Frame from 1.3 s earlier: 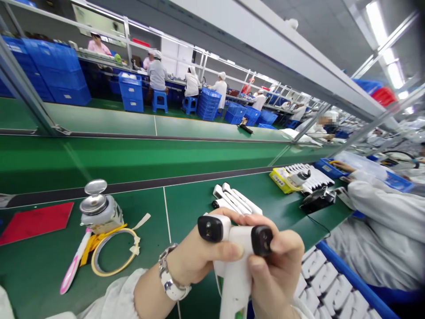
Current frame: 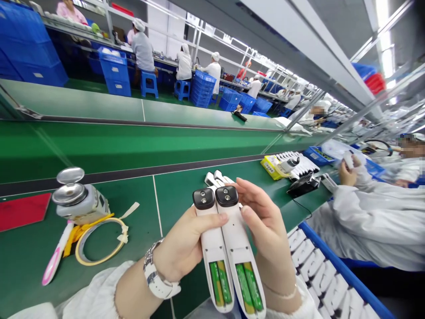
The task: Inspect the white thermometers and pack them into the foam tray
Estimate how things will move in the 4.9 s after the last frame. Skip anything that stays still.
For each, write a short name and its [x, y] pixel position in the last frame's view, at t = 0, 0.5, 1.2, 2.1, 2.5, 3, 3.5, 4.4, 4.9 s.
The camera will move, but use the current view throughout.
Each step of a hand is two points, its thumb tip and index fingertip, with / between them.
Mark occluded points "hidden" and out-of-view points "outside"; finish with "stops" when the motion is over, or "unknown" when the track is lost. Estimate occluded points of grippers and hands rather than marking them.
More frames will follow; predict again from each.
white infrared thermometer: [214, 248] [212, 239] [196, 213] [184, 203] [180, 200] [180, 199] [189, 207] [189, 219] [191, 218]
white infrared thermometer: [239, 248] [236, 236] [219, 204] [161, 195] stops
white infrared thermometer: [212, 192] [212, 192] hidden [219, 194] [223, 193] [212, 200] [227, 203] [209, 215] [209, 214]
left hand: [232, 214]/[234, 204] [239, 229]/[237, 202] [219, 203]/[213, 178] unknown
right hand: [241, 204]/[239, 182] [242, 221]/[241, 198] [216, 220]/[221, 185] [222, 201]/[223, 190] [231, 198]/[229, 196] [210, 207]/[211, 199] [229, 205]/[218, 193] [212, 206]/[200, 197] [213, 205]/[202, 195]

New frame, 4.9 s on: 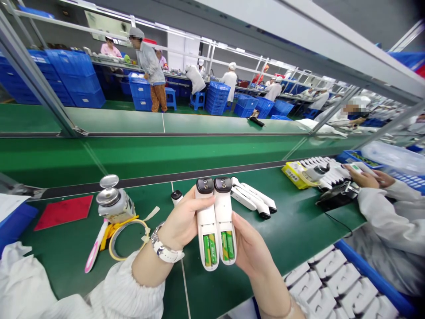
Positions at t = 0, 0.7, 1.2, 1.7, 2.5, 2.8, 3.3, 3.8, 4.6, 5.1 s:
white infrared thermometer: [207, 224] [207, 214] [209, 224] [220, 223] [220, 225] [219, 223] [219, 225] [221, 225] stops
white infrared thermometer: [225, 222] [237, 220] [241, 226] [241, 222] [242, 224] [240, 222] [239, 223] [241, 224] stops
left hand: [218, 197]/[215, 188] [199, 180]/[209, 179] [209, 186]/[215, 189] [206, 187]/[208, 172] [212, 192]/[209, 174] [212, 191]/[210, 175] [214, 191]/[215, 178] [215, 193]/[213, 178] stops
right hand: [229, 213]/[217, 202] [244, 216]/[234, 197] [243, 222]/[234, 200] [254, 217]/[249, 195] [239, 227]/[250, 195] [237, 226]/[249, 194] [235, 225]/[246, 192] [249, 219]/[248, 195] [235, 230]/[255, 195] [242, 223]/[255, 194]

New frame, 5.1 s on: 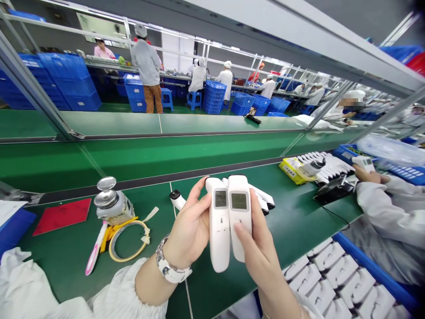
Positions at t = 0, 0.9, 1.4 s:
white infrared thermometer: [219, 224] [212, 219] [221, 200]
white infrared thermometer: [240, 218] [225, 216] [243, 235]
left hand: [212, 193]/[209, 177] [210, 189]/[200, 176] [223, 204]/[201, 191]
right hand: [239, 219]/[250, 190] [227, 227]/[233, 197] [248, 217]/[234, 216]

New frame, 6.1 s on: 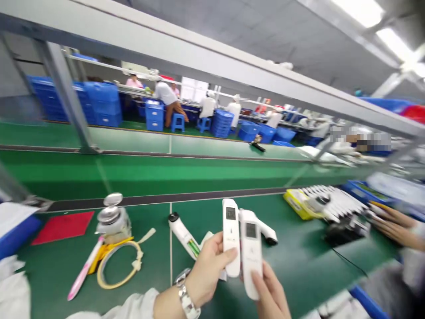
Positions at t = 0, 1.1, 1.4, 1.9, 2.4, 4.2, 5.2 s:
white infrared thermometer: [231, 236] [228, 254] [226, 257] [229, 256] [236, 260] [195, 249] [222, 267]
white infrared thermometer: [251, 253] [250, 263] [250, 264] [242, 255] [247, 260] [208, 252] [235, 270]
pink and white toothbrush: [86, 269] [86, 269] [86, 269] [86, 269] [86, 269] hidden [263, 232]
left hand: [239, 246]/[237, 235] [238, 238]/[234, 237] [214, 224]/[234, 234] [228, 237]/[232, 232] [241, 248]/[236, 231] [218, 270]/[213, 238] [240, 315]/[240, 258]
right hand: [260, 275]/[251, 261] [237, 287]/[240, 261] [236, 287]/[239, 261] [242, 287]/[247, 257] [251, 282]/[252, 252] unknown

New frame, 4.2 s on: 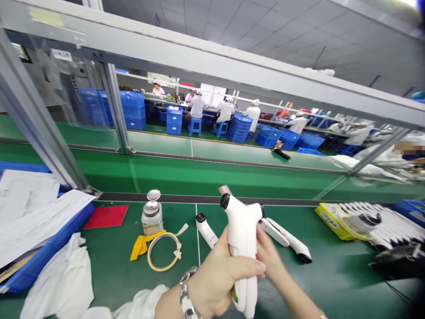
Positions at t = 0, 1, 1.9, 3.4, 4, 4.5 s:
white infrared thermometer: [238, 248] [261, 271] [248, 247] [253, 264] [247, 259] [243, 249]
white infrared thermometer: [251, 253] [275, 276] [271, 249] [282, 275] [268, 270] [274, 261]
pink and white toothbrush: hidden [301, 243] [296, 255] stops
left hand: [266, 271]/[254, 241] outside/[278, 266] [269, 256]/[257, 233] [275, 277]/[259, 239] [267, 262]/[255, 238] [242, 231]/[249, 231]

